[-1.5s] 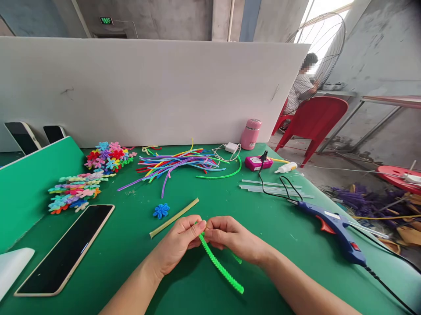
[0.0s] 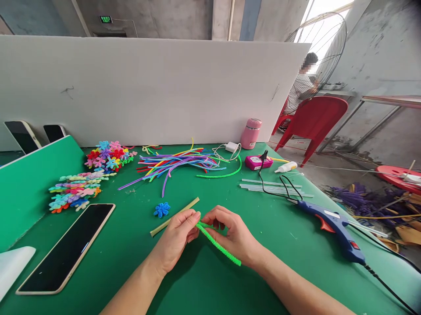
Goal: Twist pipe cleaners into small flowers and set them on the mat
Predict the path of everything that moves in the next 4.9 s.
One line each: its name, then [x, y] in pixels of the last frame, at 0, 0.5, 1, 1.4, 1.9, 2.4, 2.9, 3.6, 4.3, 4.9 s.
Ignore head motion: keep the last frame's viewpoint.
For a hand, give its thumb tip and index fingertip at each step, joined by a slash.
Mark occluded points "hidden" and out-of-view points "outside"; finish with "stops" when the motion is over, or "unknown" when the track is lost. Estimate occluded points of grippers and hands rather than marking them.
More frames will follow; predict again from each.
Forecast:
green pipe cleaner flower: [205, 232] [211, 229] [213, 228] [200, 218] [206, 229] [211, 226] [210, 225] [205, 226] [212, 226] [209, 224]
left hand: [202, 214]/[195, 226] [206, 216]/[196, 235] [207, 232]/[205, 251] [193, 208]/[187, 225] [205, 217]/[196, 232] [205, 219]/[202, 238] [207, 217]/[200, 234] [203, 215]/[197, 223] [206, 219]/[201, 232] [208, 217]/[204, 239]
right hand: [204, 229]/[202, 228] [205, 229]/[207, 241] [208, 232]/[214, 241] [202, 224]/[204, 239] [205, 231]/[204, 229] [206, 227]/[211, 241] [204, 226]/[207, 244] [205, 228]/[202, 220] [204, 226]/[205, 240] [205, 224]/[210, 237]

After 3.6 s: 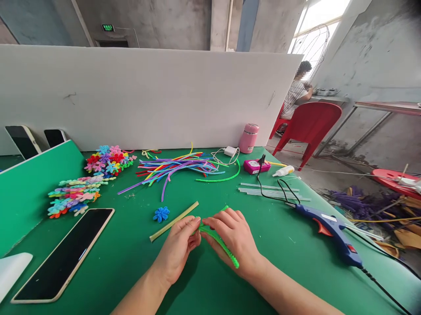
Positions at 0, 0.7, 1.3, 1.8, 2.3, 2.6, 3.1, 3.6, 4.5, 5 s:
left hand: [203, 219]/[197, 228] [206, 223]/[201, 236] [208, 221]/[204, 244] [196, 213]/[192, 227] [203, 218]/[197, 233] [206, 220]/[196, 237] [207, 221]/[202, 239] [195, 213]/[199, 231] [201, 217]/[198, 229] [206, 222]/[202, 241]
right hand: [205, 232]/[202, 224] [204, 230]/[205, 245] [205, 228]/[210, 241] [202, 232]/[205, 244] [204, 233]/[202, 226] [204, 231]/[206, 235] [205, 224]/[207, 242] [205, 227]/[199, 245] [205, 233]/[202, 221] [206, 227]/[209, 243]

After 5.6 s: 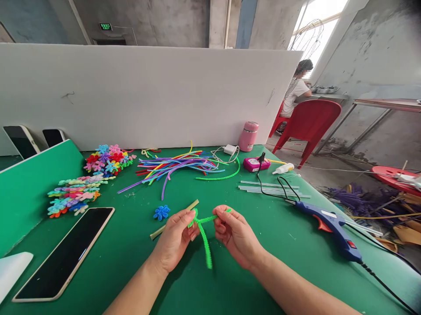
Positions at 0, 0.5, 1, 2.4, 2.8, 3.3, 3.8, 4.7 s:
green pipe cleaner flower: [199, 222] [197, 207] [209, 220] [207, 226] [205, 225] [200, 220] stops
left hand: [195, 211]/[193, 222] [199, 212]/[200, 225] [214, 229]/[211, 245] [213, 226]/[215, 237] [209, 221]/[212, 229] [197, 208]/[207, 216] [205, 217]/[204, 224] [205, 216]/[203, 228]
right hand: [217, 208]/[216, 213] [218, 207]/[212, 208] [212, 214]/[217, 224] [210, 215]/[216, 224] [211, 213]/[212, 223] [203, 230]/[208, 242] [205, 226]/[212, 234] [206, 219]/[211, 226]

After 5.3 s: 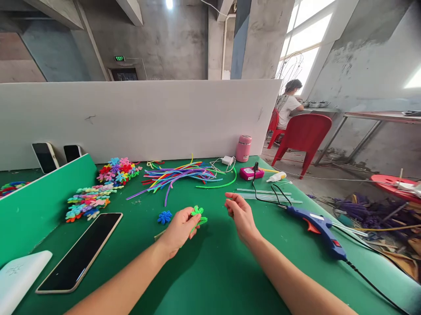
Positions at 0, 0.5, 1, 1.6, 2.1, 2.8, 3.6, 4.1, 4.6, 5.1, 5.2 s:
left hand: [206, 214]/[198, 222] [208, 212]/[201, 216] [203, 213]/[204, 217] [204, 216]/[201, 223] [203, 216]/[202, 227] [201, 216]/[198, 224] [205, 220]/[199, 231] [202, 217]/[198, 224] [204, 218]/[201, 228] stops
right hand: [228, 200]/[226, 196] [236, 183]/[244, 167] [207, 223]/[201, 214] [205, 226]/[203, 226] [208, 218]/[212, 223] [209, 217]/[214, 222] [205, 224]/[209, 229] [205, 225]/[202, 221] [207, 225]/[205, 227] [206, 219]/[211, 227] [206, 219]/[211, 227]

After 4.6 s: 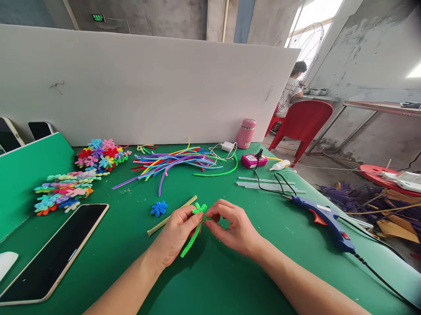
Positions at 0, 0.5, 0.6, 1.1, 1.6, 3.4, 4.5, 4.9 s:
right hand: [209, 221]/[206, 222] [208, 214]/[213, 222] [207, 213]/[213, 222] [208, 214]/[213, 222] [208, 217]/[208, 223] [211, 219]/[215, 227] [210, 218]/[214, 227] [209, 212]/[217, 223]

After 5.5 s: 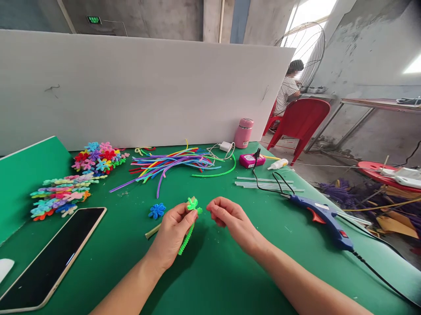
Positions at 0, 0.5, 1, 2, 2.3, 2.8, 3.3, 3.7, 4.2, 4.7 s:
green pipe cleaner flower: [193, 210] [206, 209] [210, 209] [214, 210] [214, 213] [207, 215] [206, 221] [207, 221] [208, 220] [200, 210]
left hand: [200, 212]/[199, 218] [202, 220]/[207, 217] [205, 222]/[211, 219] [207, 222]/[206, 236] [206, 225]/[202, 239] [209, 220]/[209, 235] [211, 227]/[210, 241] [214, 227]/[215, 242] [215, 226]/[218, 238] [203, 212]/[206, 220]
right hand: [209, 207]/[209, 216] [204, 212]/[204, 218] [208, 209]/[213, 218] [212, 207]/[220, 215] [212, 209]/[224, 219] [208, 212]/[208, 218] [206, 217]/[213, 225] [205, 216]/[213, 225] [208, 209]/[213, 219] [204, 212]/[210, 223]

